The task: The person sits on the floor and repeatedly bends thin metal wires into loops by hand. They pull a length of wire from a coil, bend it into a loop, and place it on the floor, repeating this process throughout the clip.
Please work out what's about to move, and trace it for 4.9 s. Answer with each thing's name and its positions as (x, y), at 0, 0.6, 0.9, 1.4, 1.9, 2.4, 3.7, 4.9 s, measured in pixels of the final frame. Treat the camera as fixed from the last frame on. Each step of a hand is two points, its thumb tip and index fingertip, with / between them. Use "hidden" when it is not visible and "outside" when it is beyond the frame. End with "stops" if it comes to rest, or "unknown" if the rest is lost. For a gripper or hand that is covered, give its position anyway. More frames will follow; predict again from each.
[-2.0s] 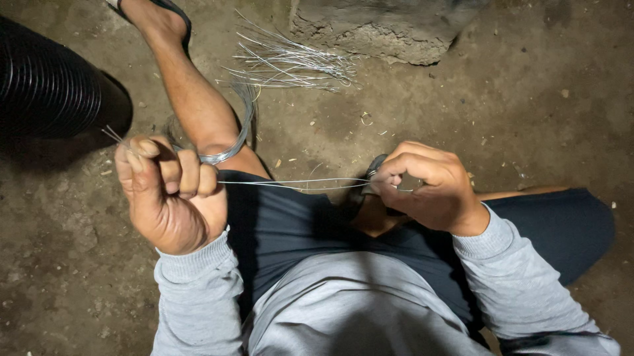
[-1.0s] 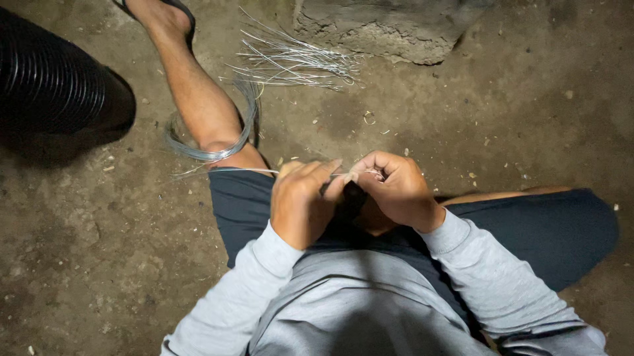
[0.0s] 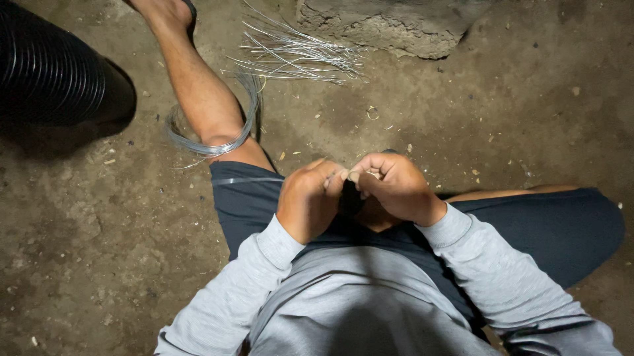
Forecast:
thin silver wire: (282, 180) (315, 137) (331, 175) (333, 179) (330, 172) (335, 188) (327, 224) (305, 39)
left hand: (341, 176)/(342, 177) (337, 187)/(333, 196) (340, 196)/(335, 196) (339, 206)/(338, 205) (336, 190)/(341, 196) (338, 201)/(335, 205) (348, 237)/(355, 236) (230, 160)/(209, 138)
right hand: (355, 176)/(353, 185) (356, 198)/(354, 177) (362, 194)/(357, 201) (356, 202)/(356, 210) (362, 218)/(353, 199) (356, 199)/(351, 203) (409, 224)/(419, 225) (400, 42)/(398, 43)

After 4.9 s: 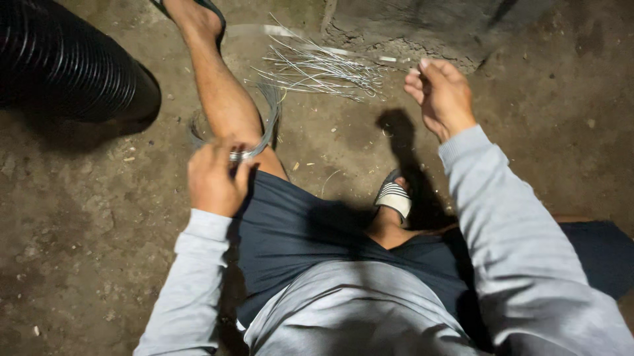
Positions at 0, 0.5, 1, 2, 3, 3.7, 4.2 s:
thin silver wire: hidden hidden (286, 175) (359, 254) (374, 228) (342, 194) (347, 194)
left hand: (250, 161)/(233, 139) (240, 160)/(239, 150) (250, 183)/(252, 171) (272, 196)/(245, 161) (263, 129)/(275, 118) (358, 163)/(360, 150) (361, 165)/(364, 151)
right hand: (425, 60)/(423, 60) (375, 137)/(378, 127) (321, 167)/(318, 173) (398, 171)/(390, 148) (390, 185)/(381, 162) (382, 156)/(399, 129) (380, 152)/(388, 146)

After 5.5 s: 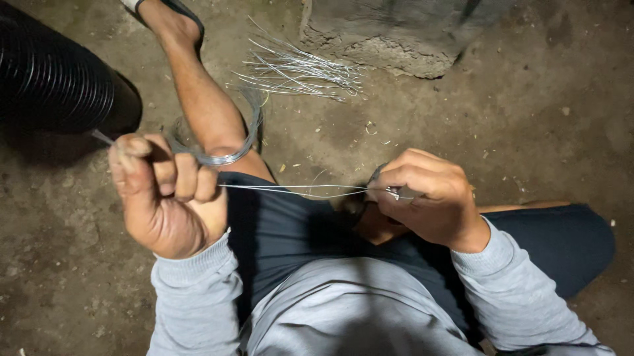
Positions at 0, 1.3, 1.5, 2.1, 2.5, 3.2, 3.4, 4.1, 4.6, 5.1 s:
thin silver wire: (248, 187) (285, 177) (280, 187) (281, 191) (285, 195) (331, 183) (336, 170) (344, 162) (345, 165) (328, 195)
left hand: (127, 162)/(146, 160) (354, 184)/(345, 165) (353, 180)/(351, 174) (346, 178)/(346, 175) (343, 187)/(337, 193) (347, 198)/(343, 198) (344, 204)/(343, 206) (352, 207)/(351, 206) (348, 209)/(353, 215) (359, 205)/(369, 175)
right hand: (376, 191)/(377, 185) (366, 177)/(362, 181) (361, 183)/(360, 186) (367, 184)/(361, 189) (362, 190)/(361, 189) (366, 196)/(362, 206) (362, 202)/(361, 209) (371, 201)/(368, 205) (366, 228)/(366, 217) (388, 208)/(381, 191)

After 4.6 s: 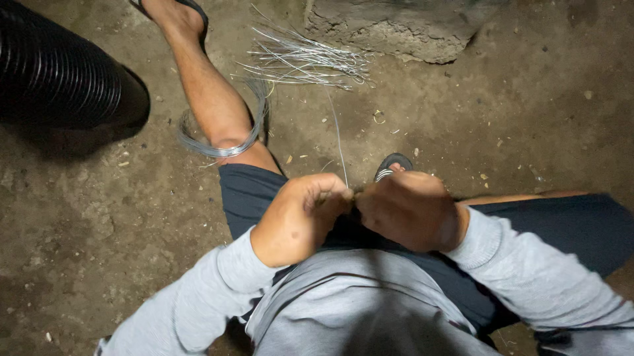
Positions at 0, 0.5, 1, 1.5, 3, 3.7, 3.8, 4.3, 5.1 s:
thin silver wire: (342, 156) (324, 188) (304, 199) (409, 192) (367, 171) (304, 33) (323, 20) hidden hidden
left hand: (346, 201)/(351, 207) (356, 196)/(365, 166) (350, 221)/(359, 209) (305, 219)/(317, 205) (362, 194)/(373, 176) (263, 153)/(254, 146) (251, 153)/(241, 147) (235, 152)/(232, 149) (302, 207)/(296, 206)
right hand: (365, 220)/(364, 209) (386, 199)/(378, 182) (413, 223)/(421, 219) (558, 172)/(558, 183) (402, 147)/(388, 148) (368, 71)/(371, 74) (371, 48)/(378, 25) (365, 149)/(370, 140) (308, 160)/(298, 154)

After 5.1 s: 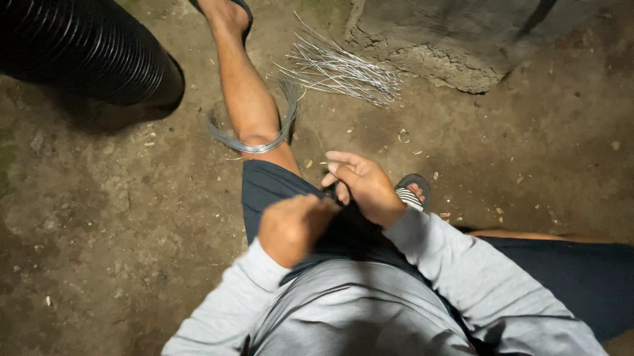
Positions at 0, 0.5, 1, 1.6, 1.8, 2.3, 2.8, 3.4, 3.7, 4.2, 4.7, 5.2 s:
thin silver wire: (325, 188) (384, 227) (405, 228) (377, 260) (345, 223) (360, 196) (350, 206) (316, 158) (291, 165) (275, 192) (342, 135) (331, 150)
left hand: (330, 212)/(324, 210) (299, 187)/(292, 171) (250, 148)/(257, 132) (298, 124)/(305, 111) (322, 128)/(330, 119) (371, 162)/(379, 151) (343, 138)/(356, 135) (285, 112)/(299, 107) (216, 128)/(230, 133) (144, 177)/(160, 173) (275, 139)/(254, 115) (385, 180)/(379, 168)
right hand: (337, 166)/(327, 158) (411, 165)/(408, 149) (434, 167)/(436, 153) (372, 210)/(363, 201) (355, 217)/(350, 205) (386, 146)/(395, 125) (382, 151)/(383, 122) (347, 182)/(346, 177) (382, 196)/(385, 191) (413, 205)/(422, 200) (416, 174)/(414, 173) (393, 181)/(392, 182)

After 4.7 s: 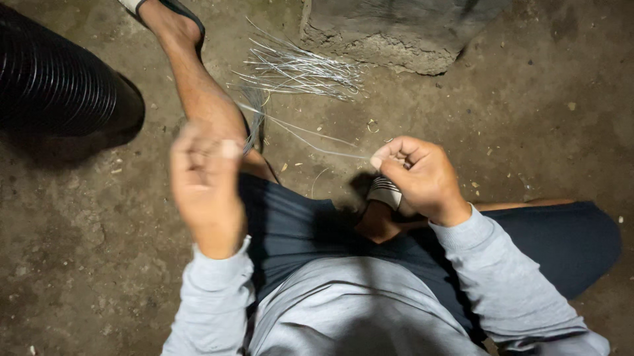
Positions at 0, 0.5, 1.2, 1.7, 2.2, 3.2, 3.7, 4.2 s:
thin silver wire: (302, 135) (292, 152) (272, 182) (294, 179) (316, 126) (324, 150) (333, 159) (342, 172)
left hand: (229, 148)/(204, 127) (348, 173)/(340, 163) (340, 172)/(339, 171) (339, 181)/(332, 186) (335, 195)/(331, 200) (338, 204)/(341, 210) (344, 214)/(341, 213) (344, 212)/(351, 223)
right hand: (380, 164)/(377, 163) (358, 173)/(358, 175) (360, 177)/(354, 182) (355, 184)/(354, 186) (360, 192)/(354, 189) (356, 216)/(355, 201) (363, 207)/(361, 216) (366, 220)/(361, 213)

